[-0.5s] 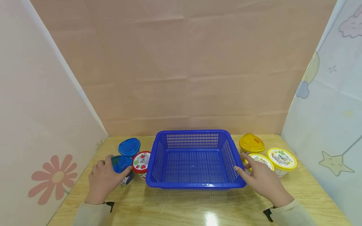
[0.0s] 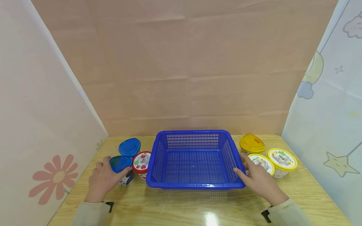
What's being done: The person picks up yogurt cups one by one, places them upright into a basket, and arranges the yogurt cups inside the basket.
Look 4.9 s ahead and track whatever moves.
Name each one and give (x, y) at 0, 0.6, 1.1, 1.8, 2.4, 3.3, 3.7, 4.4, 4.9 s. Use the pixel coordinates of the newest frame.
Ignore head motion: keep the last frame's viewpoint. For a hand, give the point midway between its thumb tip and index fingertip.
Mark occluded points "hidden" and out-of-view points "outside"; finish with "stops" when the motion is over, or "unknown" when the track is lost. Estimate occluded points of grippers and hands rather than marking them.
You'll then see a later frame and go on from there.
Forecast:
blue-lidded yogurt cup: (123, 168) (122, 168) (121, 168) (119, 164) (118, 158) (129, 143) (138, 139) (157, 137) (166, 136)
left hand: (119, 165) (118, 166) (118, 165) (115, 161) (115, 155) (126, 138) (135, 133) (156, 132) (165, 131)

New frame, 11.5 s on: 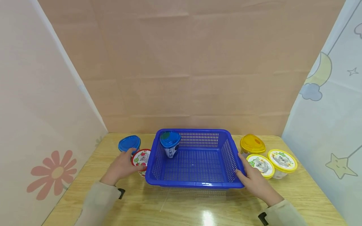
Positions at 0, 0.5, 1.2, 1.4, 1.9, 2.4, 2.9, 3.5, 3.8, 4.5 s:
red-lidded strawberry yogurt cup: (141, 161) (142, 161) (142, 161) (142, 160) (140, 162) (139, 163) (136, 163) (134, 159) (134, 154) (137, 142)
left hand: (142, 160) (144, 161) (145, 160) (144, 160) (143, 161) (141, 163) (138, 164) (135, 161) (132, 157) (134, 145)

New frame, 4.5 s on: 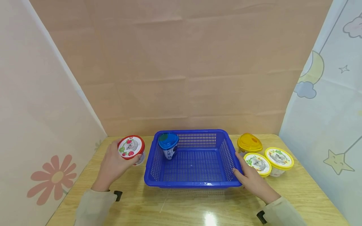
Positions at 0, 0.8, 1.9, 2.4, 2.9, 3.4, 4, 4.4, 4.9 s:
red-lidded strawberry yogurt cup: (132, 149) (145, 144) (164, 153) (165, 154) (165, 155) (167, 158) (167, 162) (167, 164) (168, 165)
left hand: (132, 149) (145, 143) (164, 152) (165, 154) (166, 154) (167, 156) (166, 163) stops

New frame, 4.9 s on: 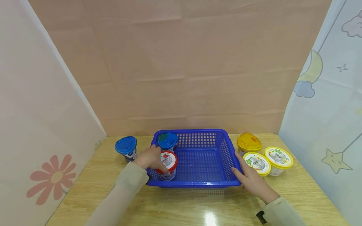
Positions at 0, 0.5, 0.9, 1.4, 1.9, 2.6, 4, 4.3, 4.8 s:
left hand: (167, 163) (167, 163) (166, 164) (167, 164) (168, 164) (168, 164) (122, 143) stops

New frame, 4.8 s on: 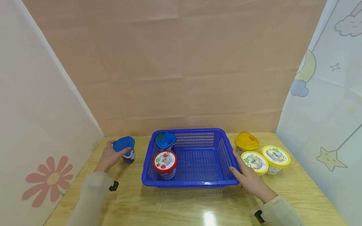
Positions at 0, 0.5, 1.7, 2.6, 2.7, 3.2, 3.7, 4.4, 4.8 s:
blue-lidded yogurt cup: (125, 149) (125, 149) (129, 142) (136, 133) (138, 132) (147, 128) (161, 129) (179, 134) (185, 137)
left hand: (122, 145) (121, 145) (125, 139) (132, 130) (134, 129) (144, 126) (159, 127) (179, 132) (185, 135)

